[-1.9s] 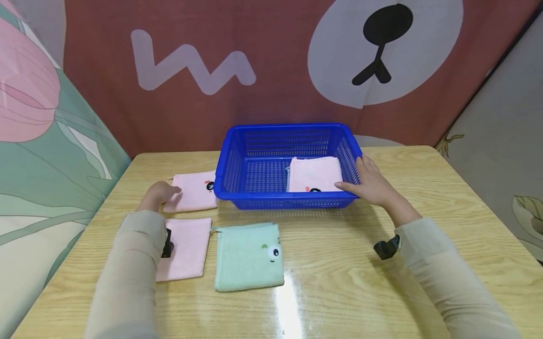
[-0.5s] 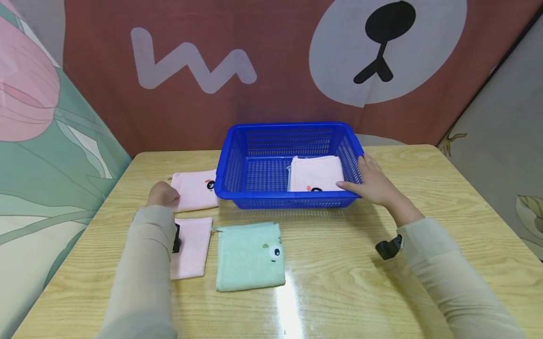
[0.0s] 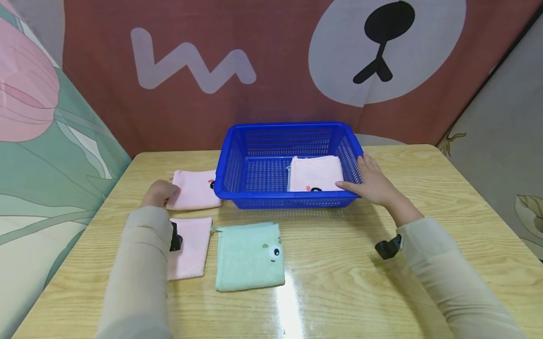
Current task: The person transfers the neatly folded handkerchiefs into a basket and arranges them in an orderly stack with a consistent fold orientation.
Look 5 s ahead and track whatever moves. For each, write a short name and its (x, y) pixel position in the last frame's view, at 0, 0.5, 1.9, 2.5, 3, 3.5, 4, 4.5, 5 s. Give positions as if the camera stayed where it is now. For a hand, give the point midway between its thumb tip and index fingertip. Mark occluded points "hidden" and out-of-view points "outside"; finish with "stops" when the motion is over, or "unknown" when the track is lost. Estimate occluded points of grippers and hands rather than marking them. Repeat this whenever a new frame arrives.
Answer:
pink handkerchief with cartoon eye: (194, 190) (196, 186) (188, 164) (185, 152) (184, 140) (196, 136) (209, 138) (224, 141) (237, 149)
left hand: (177, 193) (178, 184) (178, 156) (174, 144) (171, 131) (181, 127) (195, 128) (210, 131) (226, 138)

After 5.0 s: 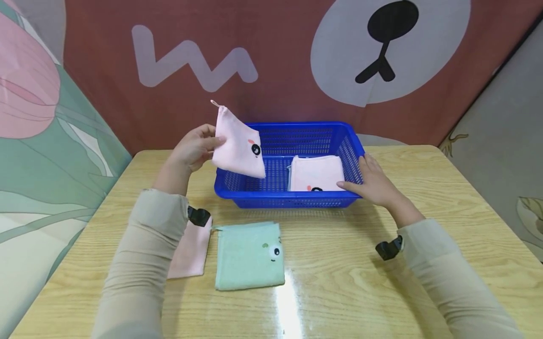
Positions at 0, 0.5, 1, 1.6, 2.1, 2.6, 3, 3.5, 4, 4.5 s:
pink handkerchief with cartoon eye: (238, 149) (248, 156) (259, 159) (269, 164) (268, 169) (264, 176) (259, 178) stops
left hand: (227, 137) (239, 144) (251, 147) (266, 152) (263, 157) (253, 160) (248, 157) (238, 157) (227, 157) (218, 160)

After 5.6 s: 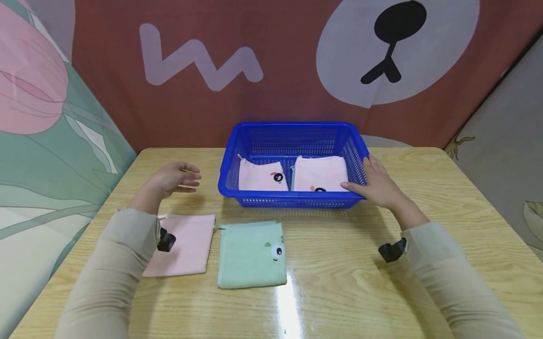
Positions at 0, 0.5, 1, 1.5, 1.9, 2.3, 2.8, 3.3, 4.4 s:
left hand: (200, 174) (195, 184) (187, 194) (179, 206) (175, 218) (170, 223) (170, 224) (171, 224) (169, 213)

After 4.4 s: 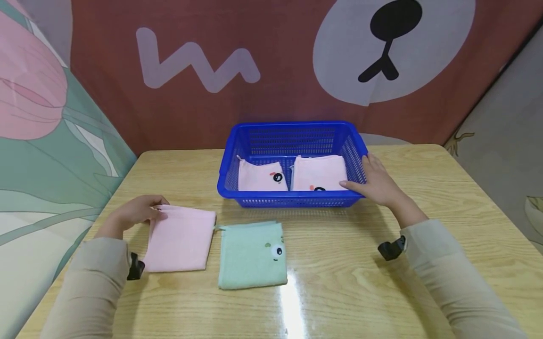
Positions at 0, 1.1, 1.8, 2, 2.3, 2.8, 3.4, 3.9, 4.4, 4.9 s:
plain pink folded handkerchief: (181, 239) (181, 218) (180, 209) (180, 206) (177, 200) (174, 193) (169, 179) (172, 168) (184, 159) (201, 151)
left hand: (169, 214) (163, 195) (160, 187) (159, 184) (156, 179) (152, 172) (143, 157) (144, 145) (153, 136) (173, 129)

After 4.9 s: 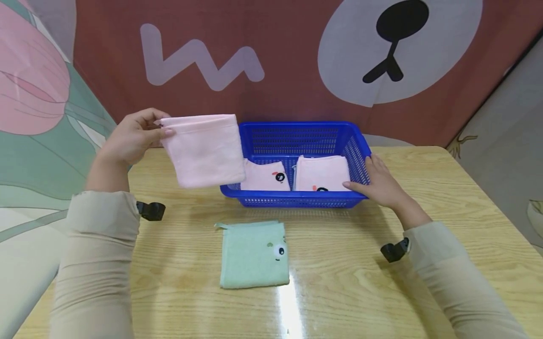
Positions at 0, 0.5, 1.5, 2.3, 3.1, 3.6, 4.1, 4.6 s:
plain pink folded handkerchief: (205, 150) (227, 148) (252, 150) (262, 160) (267, 170) (270, 172) stops
left hand: (177, 127) (201, 125) (228, 125) (241, 137) (250, 152) (256, 155) (255, 151) (254, 148)

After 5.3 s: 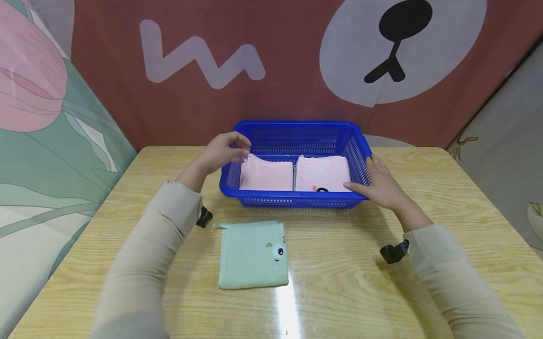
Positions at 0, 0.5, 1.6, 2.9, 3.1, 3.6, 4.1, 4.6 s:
left hand: (252, 150) (245, 155) (240, 174) (232, 200) (231, 203) (230, 210) (233, 218) (235, 223)

